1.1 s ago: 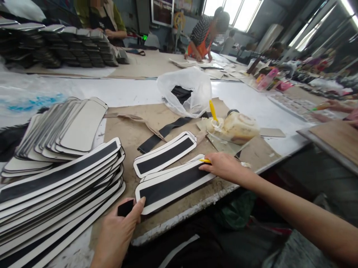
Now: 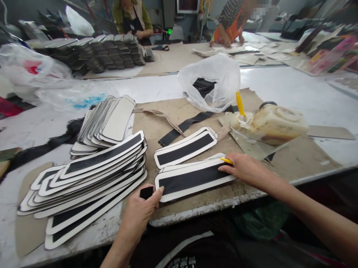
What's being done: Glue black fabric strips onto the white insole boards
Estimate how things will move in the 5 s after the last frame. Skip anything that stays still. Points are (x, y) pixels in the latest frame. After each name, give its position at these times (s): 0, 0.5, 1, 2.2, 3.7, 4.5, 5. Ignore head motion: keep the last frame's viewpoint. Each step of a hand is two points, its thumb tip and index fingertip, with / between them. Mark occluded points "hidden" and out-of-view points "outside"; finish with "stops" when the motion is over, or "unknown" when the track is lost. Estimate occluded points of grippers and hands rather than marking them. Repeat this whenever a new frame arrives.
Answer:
yellow-handled glue brush: (231, 162) (252, 162) (261, 193) (263, 194) (263, 198) (257, 208) (230, 184)
white insole board: (195, 179) (191, 181) (188, 190) (196, 209) (205, 200) (194, 199) (83, 165)
black fabric strip: (195, 179) (191, 181) (189, 193) (197, 213) (205, 201) (194, 199) (84, 163)
bunch of black fabric strips: (147, 193) (141, 199) (130, 214) (143, 225) (140, 221) (135, 220) (33, 266)
left hand: (164, 186)/(155, 199) (159, 191)/(151, 191) (151, 205)/(144, 204) (159, 212)/(155, 202) (153, 205)/(160, 201) (154, 204)/(154, 212) (3, 191)/(2, 215)
right hand: (220, 166)/(225, 166) (238, 162)/(243, 165) (233, 172)/(237, 175) (240, 185)/(249, 196) (242, 181)/(244, 187) (242, 178)/(247, 189) (211, 162)/(212, 172)

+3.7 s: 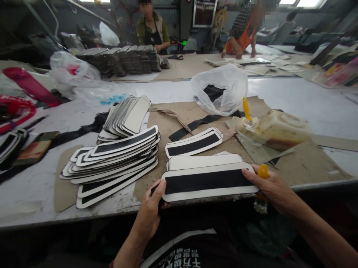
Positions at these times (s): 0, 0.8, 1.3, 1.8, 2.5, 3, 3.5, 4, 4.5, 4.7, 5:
yellow-handled glue brush: (262, 188) (255, 192) (232, 170) (235, 157) (210, 165) (248, 160) (277, 177) (206, 208) (204, 209) (216, 213) (216, 208)
white insole board: (209, 182) (200, 178) (125, 142) stops
black fabric strip: (209, 182) (200, 178) (125, 141) stops
bunch of black fabric strips: (155, 191) (151, 188) (85, 202) (129, 175) (138, 187) (137, 187) (135, 190) (174, 202) (181, 189) (184, 202) (186, 202)
left hand: (166, 179)/(171, 181) (167, 178)/(166, 186) (73, 148)/(67, 166) (162, 166)/(159, 171) (171, 173)/(169, 173) (173, 173)/(169, 174) (163, 175)/(164, 178) (176, 177)/(182, 176) (185, 186)/(191, 185) (189, 197)/(192, 196) (187, 197)/(189, 209)
right hand: (244, 171)/(245, 179) (243, 166)/(247, 178) (217, 150)/(217, 161) (244, 137)/(226, 153) (204, 157)/(207, 164) (240, 154)/(244, 161) (256, 169)/(250, 175) (185, 218)/(193, 219) (191, 206)/(196, 217) (204, 205)/(204, 214) (201, 202)/(208, 215)

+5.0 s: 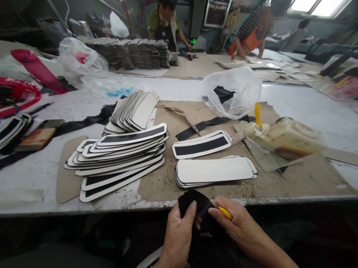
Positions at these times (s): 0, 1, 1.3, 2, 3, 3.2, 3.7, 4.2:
yellow-handled glue brush: (227, 214) (206, 163) (245, 178) (218, 209) (194, 159) (194, 159) (200, 161) (251, 164)
black fabric strip: hidden hidden hidden (203, 209) (202, 172) (202, 172) (207, 173) (207, 169)
bunch of black fabric strips: (194, 205) (180, 192) (176, 191) (185, 206) (164, 185) (166, 185) (170, 170) (167, 171)
left hand: (196, 200)/(196, 212) (169, 189)/(181, 184) (167, 188)/(173, 183) (191, 203)/(191, 220) (175, 167)/(173, 170) (177, 165)/(174, 169) (185, 164)/(177, 167) (182, 169)/(172, 170)
right hand: (211, 207)/(216, 220) (210, 150)/(205, 161) (230, 168)/(224, 182) (201, 204)/(205, 212) (187, 167)/(195, 168) (188, 166)/(195, 167) (195, 170)/(203, 169) (242, 167)/(246, 171)

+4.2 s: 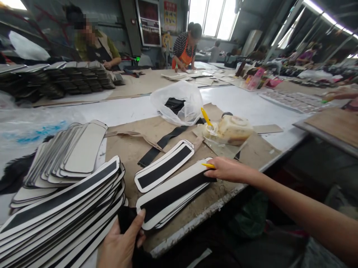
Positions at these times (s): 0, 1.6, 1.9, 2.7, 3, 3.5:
yellow-handled glue brush: (213, 167) (220, 158) (231, 176) (231, 188) (229, 183) (231, 191)
white insole board: (176, 194) (177, 192) (181, 192) (177, 212) (178, 212) (179, 208)
black fabric strip: (176, 194) (177, 192) (182, 190) (177, 206) (177, 208) (178, 204)
bunch of black fabric strips: (129, 223) (130, 219) (129, 229) (109, 250) (111, 253) (114, 245)
left hand: (147, 210)/(138, 216) (148, 211)/(138, 219) (145, 213)/(139, 219) (134, 230)/(131, 226) (137, 230)/(129, 226) (138, 223)/(135, 222)
right hand: (207, 174)/(212, 176) (212, 158)/(214, 163) (205, 168)/(217, 172) (210, 183)/(221, 189) (213, 181)/(222, 188) (219, 170)/(224, 186)

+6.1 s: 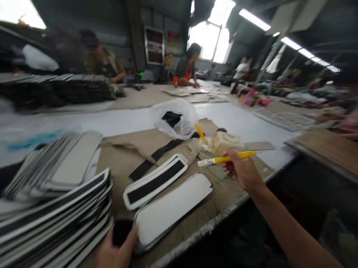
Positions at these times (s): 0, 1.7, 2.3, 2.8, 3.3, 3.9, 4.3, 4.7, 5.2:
yellow-handled glue brush: (227, 159) (228, 200) (170, 250) (197, 251) (210, 205) (161, 209) (156, 209) (154, 211) (209, 182)
black fabric strip: hidden hidden hidden (179, 248) (198, 253) (172, 223) (170, 220) (171, 223) (172, 208)
bunch of black fabric strips: (123, 232) hidden outside outside outside (123, 244) (120, 246) (140, 250) (141, 250)
right hand: (227, 148)/(223, 157) (218, 194)/(215, 199) (144, 267)/outside (183, 225)/(187, 233) (189, 204)/(195, 212) (153, 217)/(159, 217) (150, 216)/(155, 212) (150, 218)/(155, 211) (198, 187)/(206, 191)

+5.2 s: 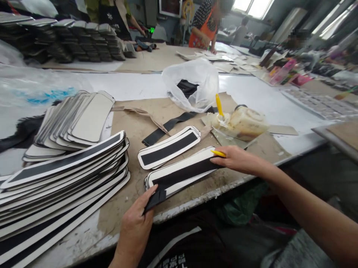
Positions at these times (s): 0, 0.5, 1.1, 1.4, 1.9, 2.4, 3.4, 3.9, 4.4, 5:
yellow-handled glue brush: (224, 156) (215, 153) (215, 153) (233, 151) (227, 164) (239, 169) (234, 174) (231, 176) (226, 179) (224, 181)
white insole board: (185, 170) (185, 170) (185, 170) (185, 170) (185, 170) (189, 169) (184, 180) (177, 177) (181, 181) (172, 184)
black fabric strip: (185, 173) (185, 172) (184, 171) (187, 170) (187, 170) (189, 169) (184, 180) (177, 177) (181, 180) (172, 184)
bunch of black fabric strips: (155, 199) (154, 200) (151, 200) (152, 200) (155, 197) (152, 197) (97, 215) (107, 204) (116, 203) (106, 207)
left hand: (152, 201)/(156, 187) (153, 202)/(155, 187) (150, 202)/(153, 188) (150, 201)/(154, 186) (154, 199)/(157, 186) (153, 198)/(157, 187) (121, 203)/(123, 208) (134, 194)/(132, 195) (131, 195)/(128, 206) (131, 199)/(129, 203)
right hand: (212, 159)/(219, 163) (207, 157)/(212, 155) (208, 158)/(212, 154) (221, 152)/(226, 152) (225, 161)/(221, 159) (221, 149)/(226, 158) unknown

